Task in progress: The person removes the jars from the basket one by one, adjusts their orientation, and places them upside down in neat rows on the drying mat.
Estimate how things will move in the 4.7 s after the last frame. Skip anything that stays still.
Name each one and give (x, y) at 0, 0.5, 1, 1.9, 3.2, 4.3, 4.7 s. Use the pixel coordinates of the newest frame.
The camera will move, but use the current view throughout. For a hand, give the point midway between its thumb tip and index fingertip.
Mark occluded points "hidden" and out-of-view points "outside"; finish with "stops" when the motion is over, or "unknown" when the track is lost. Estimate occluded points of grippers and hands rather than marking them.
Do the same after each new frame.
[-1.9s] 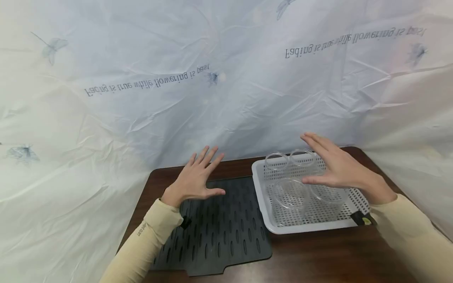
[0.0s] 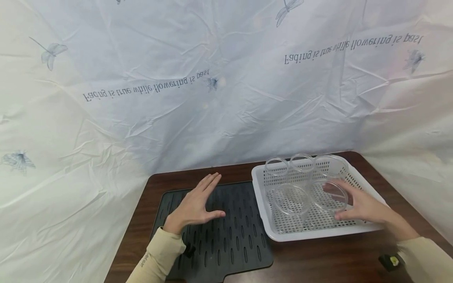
clear plastic jar: (328, 204) (327, 204) (328, 202) (333, 191) (305, 171) (267, 172) (263, 174)
left hand: (224, 196) (224, 197) (223, 198) (222, 198) (229, 181) (231, 172) (233, 172)
right hand: (335, 200) (331, 205) (333, 203) (336, 187) (298, 164) (263, 169) (258, 173)

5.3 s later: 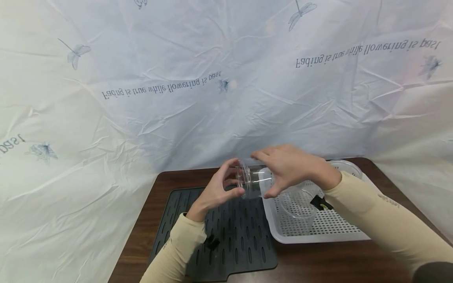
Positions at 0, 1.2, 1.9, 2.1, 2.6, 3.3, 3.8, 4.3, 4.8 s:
clear plastic jar: (266, 178) (259, 179) (256, 177) (254, 176) (253, 173) stops
left hand: (243, 172) (243, 173) (240, 170) (238, 170) (234, 169) (232, 169) stops
right hand: (259, 177) (251, 182) (250, 162) (253, 155) (268, 144) (284, 143) (282, 146) (280, 154) (277, 156)

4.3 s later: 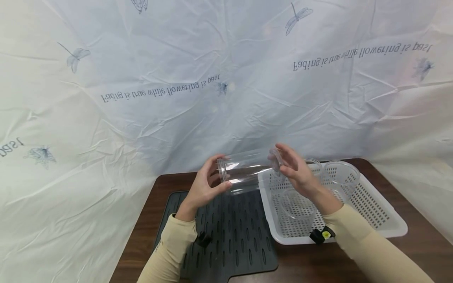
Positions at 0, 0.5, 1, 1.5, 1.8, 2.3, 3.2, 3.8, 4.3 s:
clear plastic jar: (251, 171) (251, 171) (252, 172) (253, 170) (255, 164) (257, 155) (252, 149) (245, 153) (242, 162)
left hand: (230, 169) (231, 169) (232, 170) (231, 168) (226, 168) (222, 175) (230, 204) (229, 216) (229, 224)
right hand: (280, 155) (276, 157) (273, 160) (274, 157) (277, 150) (276, 141) (262, 134) (250, 138) (242, 147)

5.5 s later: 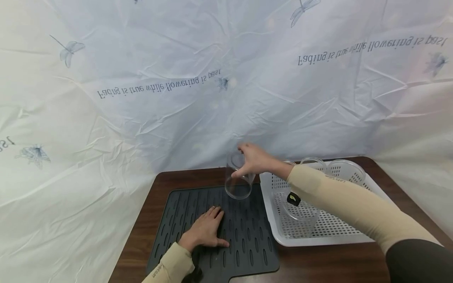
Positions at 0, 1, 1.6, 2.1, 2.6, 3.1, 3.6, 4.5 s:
clear plastic jar: (239, 175) (243, 183) (245, 185) stops
right hand: (235, 162) (238, 170) (239, 172) (240, 174) (240, 175) (239, 172) (242, 164) (260, 155)

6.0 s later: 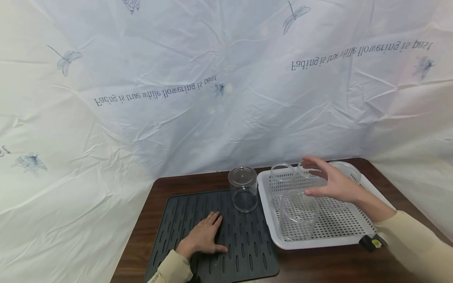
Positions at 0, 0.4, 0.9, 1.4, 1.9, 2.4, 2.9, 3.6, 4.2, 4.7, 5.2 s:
clear plastic jar: (299, 215) (299, 215) (299, 215) (299, 215) (299, 215) (299, 215) (297, 215) (297, 213) (300, 211) (301, 207) (302, 199)
right hand: (306, 174) (311, 177) (315, 189) (310, 199) (308, 203) (306, 211) (304, 215) (302, 213) (306, 211) (306, 207) (303, 197)

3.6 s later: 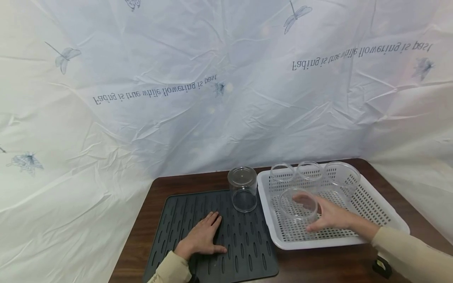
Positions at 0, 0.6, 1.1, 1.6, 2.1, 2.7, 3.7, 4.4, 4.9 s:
clear plastic jar: (297, 214) (300, 212) (301, 208) (303, 200) (300, 191) (290, 185) (279, 186) stops
right hand: (303, 213) (306, 212) (306, 207) (303, 198) (298, 191) (284, 182) (267, 183) (263, 183) (271, 171)

